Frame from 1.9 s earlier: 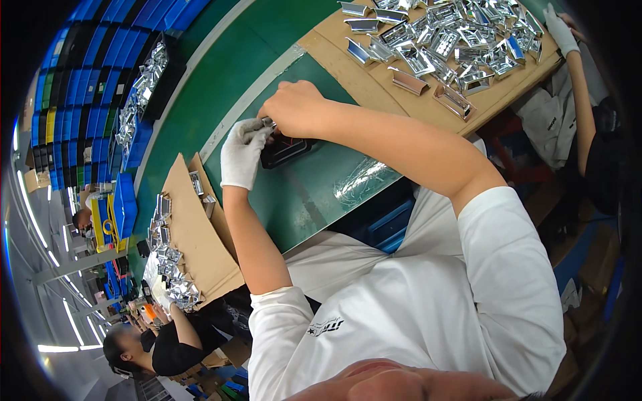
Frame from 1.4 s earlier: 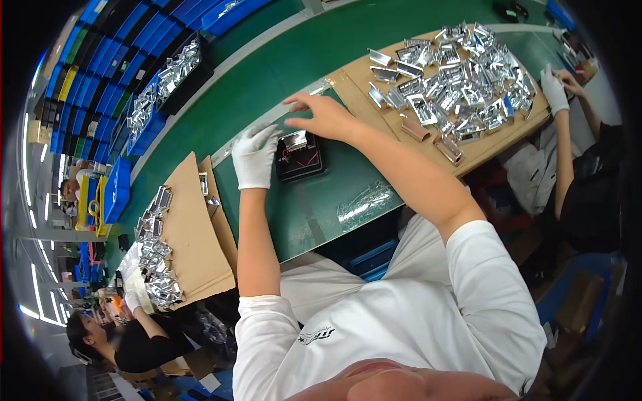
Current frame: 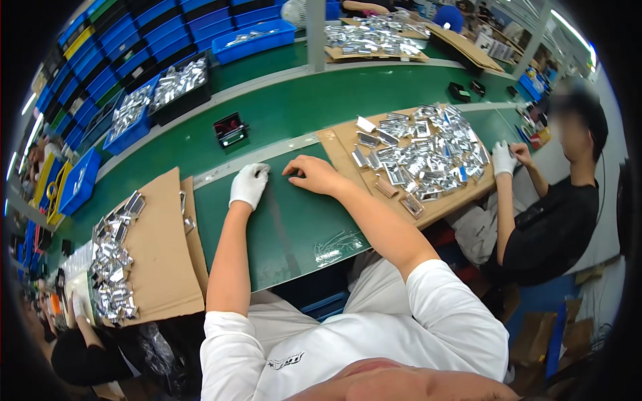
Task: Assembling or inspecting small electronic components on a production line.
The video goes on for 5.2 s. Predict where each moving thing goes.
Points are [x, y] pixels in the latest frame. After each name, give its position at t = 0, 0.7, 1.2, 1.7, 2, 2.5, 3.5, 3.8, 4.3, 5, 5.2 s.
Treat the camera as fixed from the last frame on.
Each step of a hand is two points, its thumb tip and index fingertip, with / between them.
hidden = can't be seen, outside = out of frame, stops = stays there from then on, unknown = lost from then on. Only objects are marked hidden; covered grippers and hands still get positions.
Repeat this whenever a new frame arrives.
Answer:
black housing with wired circuit board: [458, 92] [458, 92] [458, 92] [458, 92] [458, 92] [458, 92] [353, 96] [272, 165] [279, 177] [274, 178] [279, 176]
left hand: [264, 172]/[264, 170] [261, 173]/[264, 169] [264, 171]/[267, 169] [263, 171]/[267, 168] [265, 171]/[268, 167] [266, 171]/[269, 168] [268, 168]/[270, 166] [261, 160]/[264, 152] [266, 163]/[265, 162] stops
right hand: [294, 181]/[288, 175] [293, 180]/[287, 175] [294, 139]/[285, 128] unknown

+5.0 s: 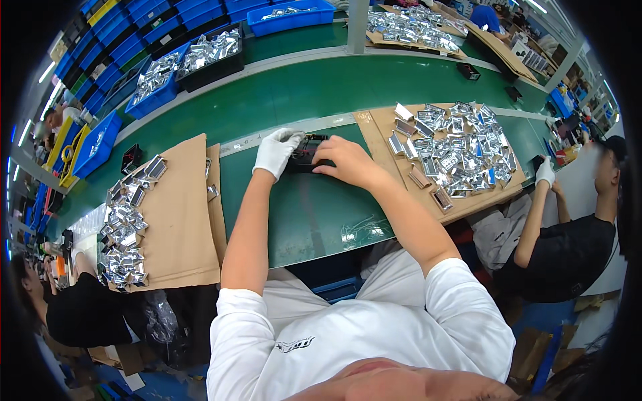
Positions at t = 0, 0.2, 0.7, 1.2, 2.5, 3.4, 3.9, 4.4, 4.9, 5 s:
black housing with wired circuit board: [308, 153] [314, 152] [317, 153] [321, 150] [307, 158] [316, 157] [319, 157] [316, 153] stops
left hand: [299, 137]/[300, 134] [300, 142]/[302, 138] [306, 144]/[306, 130] [309, 157]/[299, 131] [292, 168]/[279, 140] [293, 124]/[289, 123] [304, 137]/[299, 131] [293, 150]/[294, 131] stops
right hand: [318, 165]/[315, 157] [323, 155]/[322, 146] [319, 144]/[320, 144] [323, 143]/[325, 145] [326, 146]/[329, 145] [316, 152]/[321, 151] [317, 151]/[323, 149] [322, 173]/[315, 127] unknown

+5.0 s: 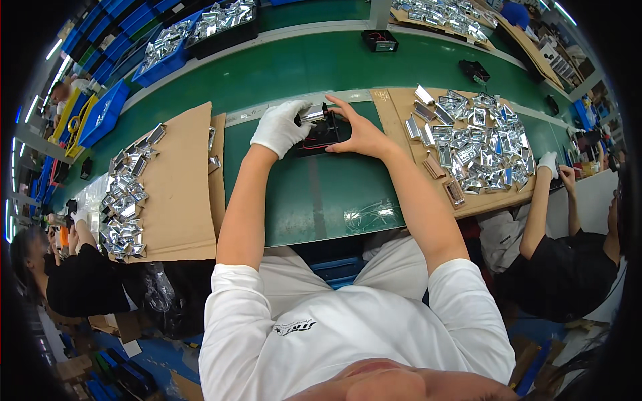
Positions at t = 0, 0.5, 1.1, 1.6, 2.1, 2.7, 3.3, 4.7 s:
black housing with wired circuit board: [321, 131] [325, 134] [328, 137] [151, 115] stops
black housing with wired circuit board: [473, 71] [473, 71] [473, 71] [473, 71] [369, 55] [327, 136] [326, 146] [264, 174]
chrome reflector: [313, 113] [316, 117] [318, 126] [304, 44] stops
left hand: [304, 124]/[306, 106] [303, 127]/[307, 112] [309, 117]/[307, 106] [296, 109]/[292, 101] [297, 109]/[295, 99] [325, 143]/[322, 139] [297, 111]/[300, 102] [281, 143]/[272, 128]
right hand: [332, 151]/[328, 96] [333, 151]/[325, 108] [334, 145]/[327, 108] [390, 61]/[395, 50] [374, 75]/[366, 74] [343, 125]/[345, 121] [337, 142]/[335, 134] [337, 134]/[336, 127]

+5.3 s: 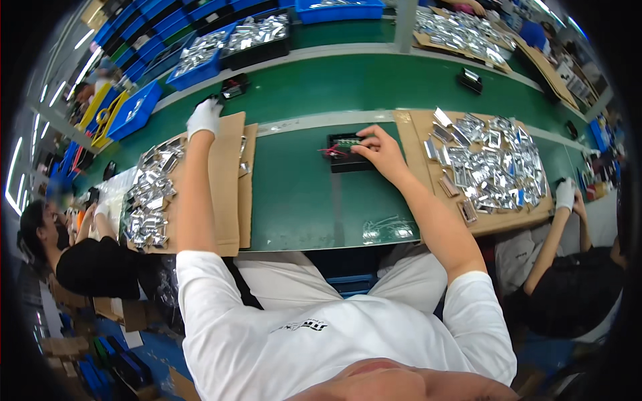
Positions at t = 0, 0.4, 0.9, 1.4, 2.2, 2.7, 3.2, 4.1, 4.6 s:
chrome reflector: hidden [348, 125] [353, 135] [347, 131] [347, 132] [349, 131] [351, 136] [353, 141] [348, 146]
left hand: [218, 111]/[215, 110] [341, 122]/[334, 121] [341, 144]/[340, 133] [335, 144]/[342, 125] [336, 143]/[338, 127] [334, 141]/[336, 129] [339, 144]/[338, 139] [339, 144]/[338, 135] [338, 126]/[332, 120]
right hand: [356, 148]/[361, 144] [353, 150]/[362, 150] [354, 154]/[361, 147] [356, 172]/[358, 117] [355, 171]/[358, 118] [357, 170]/[355, 123] [356, 168]/[352, 138] [358, 167]/[357, 130] [362, 172]/[357, 128]

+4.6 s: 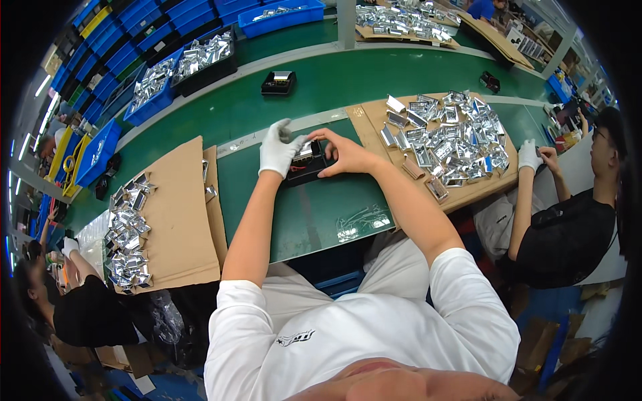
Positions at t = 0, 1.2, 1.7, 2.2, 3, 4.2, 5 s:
black housing with wired circuit board: [306, 162] [232, 99] stops
black housing with wired circuit board: [490, 81] [490, 81] [490, 81] [490, 81] [490, 81] [290, 150] [301, 164]
chrome reflector: [303, 150] [234, 92] stops
left hand: [294, 133]/[288, 128] [295, 143]/[295, 142] [295, 143]/[295, 142] [295, 143]/[294, 142] [293, 145]/[294, 143] [286, 138]/[290, 131] [286, 145]/[290, 139]
right hand: [325, 173]/[313, 131] [322, 155]/[318, 142] [322, 155]/[317, 141] unknown

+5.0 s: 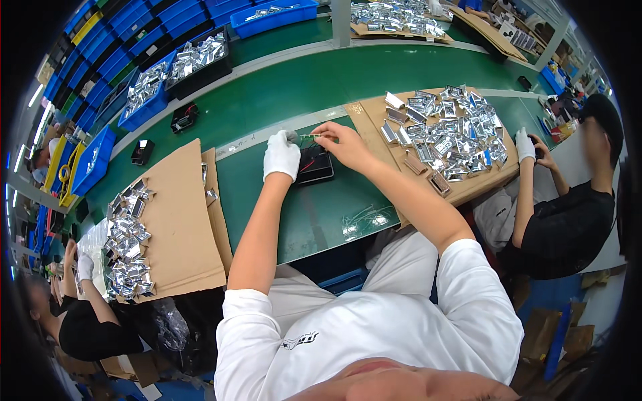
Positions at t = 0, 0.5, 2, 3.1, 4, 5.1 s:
black housing with wired circuit board: [313, 163] [310, 164] [297, 178] [326, 163] [317, 164] [322, 162]
left hand: [287, 145]/[291, 139] [283, 133]/[285, 124] [180, 170]/[176, 173] [290, 140]/[292, 145] [298, 154]/[293, 144] [287, 161]/[287, 140]
right hand: [317, 141]/[314, 137] [320, 148]/[311, 146] [315, 151]/[313, 148] [313, 155]/[317, 152] [313, 160]/[316, 150] [319, 180]/[306, 129]

